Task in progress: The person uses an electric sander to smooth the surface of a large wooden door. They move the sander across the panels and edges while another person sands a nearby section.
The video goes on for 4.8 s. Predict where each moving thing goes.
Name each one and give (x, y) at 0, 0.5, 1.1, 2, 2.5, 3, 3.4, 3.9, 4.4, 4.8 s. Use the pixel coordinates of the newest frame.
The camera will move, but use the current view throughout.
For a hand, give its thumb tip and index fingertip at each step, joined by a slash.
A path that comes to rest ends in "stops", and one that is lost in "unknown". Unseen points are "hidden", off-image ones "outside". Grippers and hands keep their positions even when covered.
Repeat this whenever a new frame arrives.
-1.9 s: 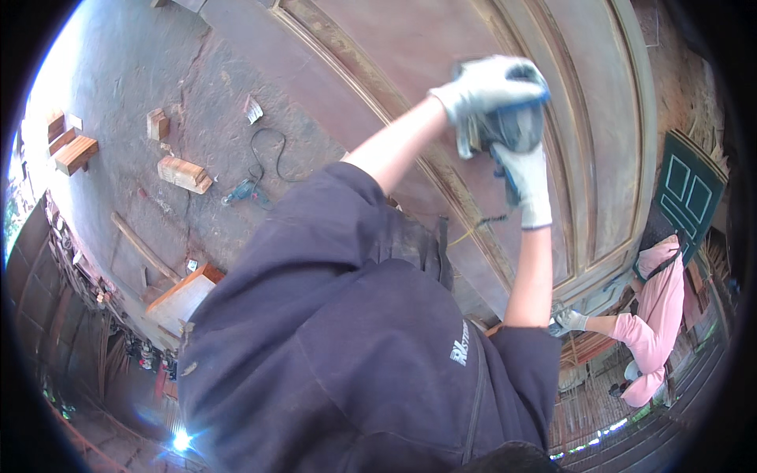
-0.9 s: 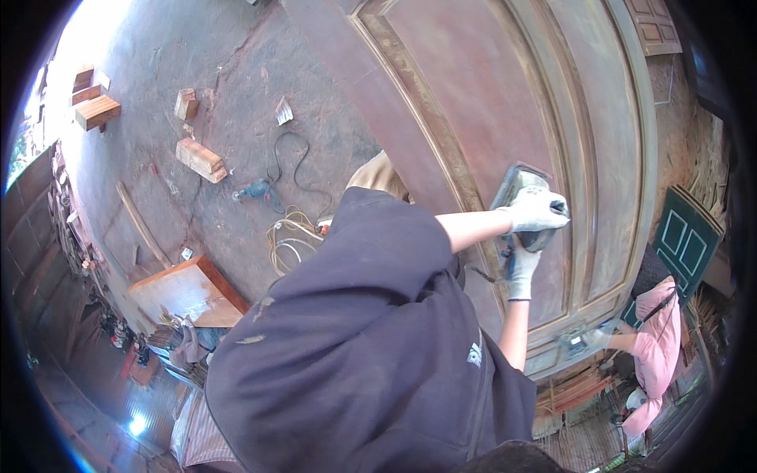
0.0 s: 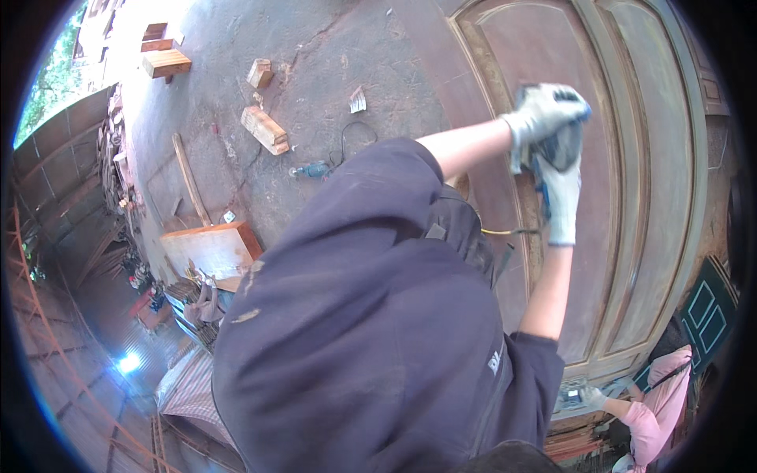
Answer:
grey and blue electric sander: (554, 142) (527, 227) (485, 182) (517, 336) (510, 218) (515, 334) (521, 380) (529, 345) (526, 344) (525, 395)
left hand: (582, 111)/(583, 112) (560, 238)/(558, 222) (491, 143)/(497, 132) (535, 330)/(540, 326) (513, 170)/(512, 157) (533, 309)/(532, 306) (539, 377)/(538, 372) (546, 329)/(544, 325) (544, 330)/(539, 333) (537, 390)/(539, 383)
right hand: (537, 154)/(562, 142) (519, 258)/(543, 236) (475, 214)/(506, 185) (513, 333)/(529, 333) (504, 206)/(509, 201) (507, 330)/(524, 330) (519, 374)/(532, 381) (523, 339)/(536, 341) (526, 346)/(536, 344) (522, 396)/(529, 401)

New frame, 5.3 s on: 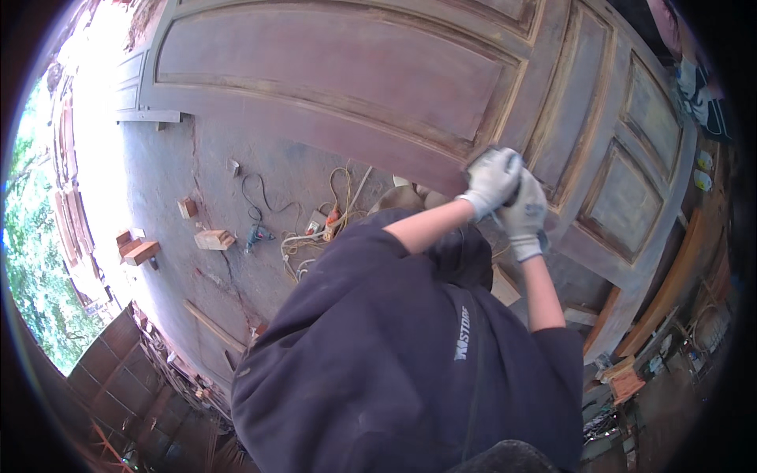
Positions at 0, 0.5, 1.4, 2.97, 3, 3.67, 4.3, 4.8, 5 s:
grey and blue electric sander: (499, 187) (357, 143) (579, 238) (495, 189) (499, 200) (432, 164) (513, 212) (486, 190) (489, 195)
left hand: (517, 159)/(514, 159) (292, 119)/(306, 117) (592, 225)/(589, 223) (474, 149)/(472, 143) (477, 158)/(476, 152) (391, 127)/(391, 122) (501, 180)/(502, 177) (472, 155)/(472, 150) (517, 176)/(511, 165)
right hand: (496, 191)/(517, 169) (312, 147)/(313, 135) (570, 252)/(592, 232) (494, 203)/(503, 160) (497, 209)/(508, 167) (451, 181)/(455, 148) (518, 234)/(532, 216) (496, 217)/(510, 198) (493, 212)/(504, 198)

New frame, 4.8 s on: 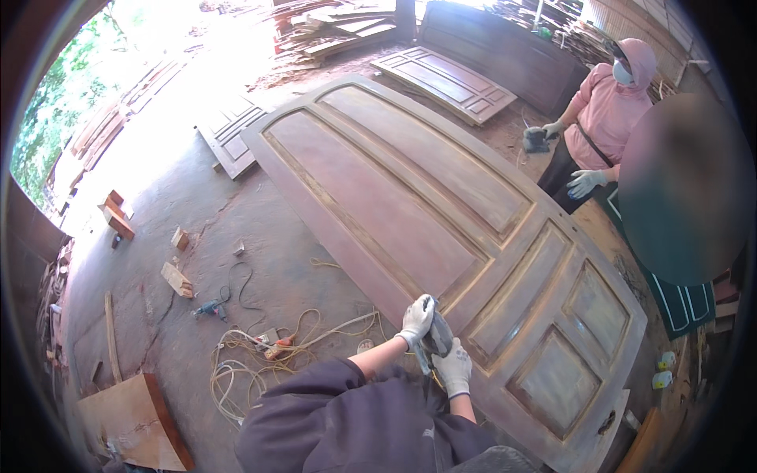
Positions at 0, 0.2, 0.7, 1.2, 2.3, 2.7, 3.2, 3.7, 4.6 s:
grey and blue electric sander: (435, 332) (436, 335) (431, 350) (438, 346) (446, 347) (452, 354) (453, 359) (455, 364) (455, 365)
left hand: (435, 302)/(435, 302) (462, 321)/(460, 314) (458, 343)/(449, 336) (464, 340)/(455, 332) (473, 348)/(468, 343) (481, 356)/(480, 347) (465, 355)/(473, 349) (467, 360)/(475, 349) (458, 363)/(472, 345)
right hand: (436, 356)/(452, 346) (435, 351)/(447, 346) (426, 360)/(441, 354) (429, 362)/(443, 347) (443, 366)/(452, 358) (445, 367)/(449, 365) (450, 371)/(455, 368) (450, 373)/(461, 372) (453, 377)/(456, 372)

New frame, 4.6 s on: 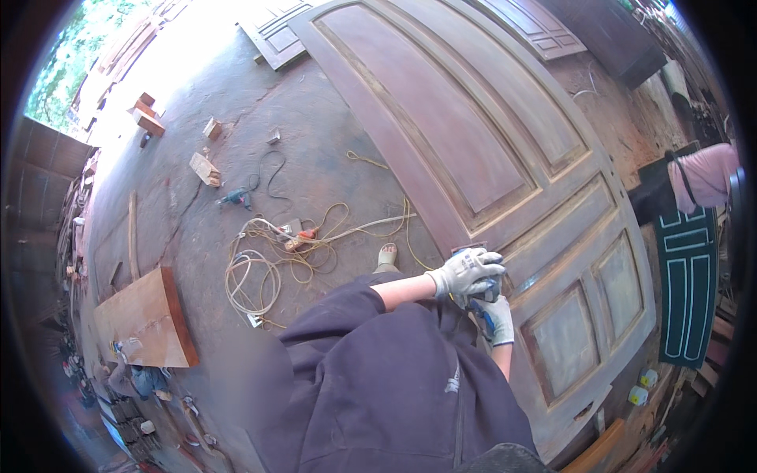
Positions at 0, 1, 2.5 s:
grey and blue electric sander: (480, 287) (476, 261) (410, 165)
left hand: (485, 286)/(503, 270) (393, 279)/(391, 271) (343, 320)/(347, 323)
right hand: (474, 300)/(478, 296) (469, 271)/(468, 271) (405, 170)/(402, 176)

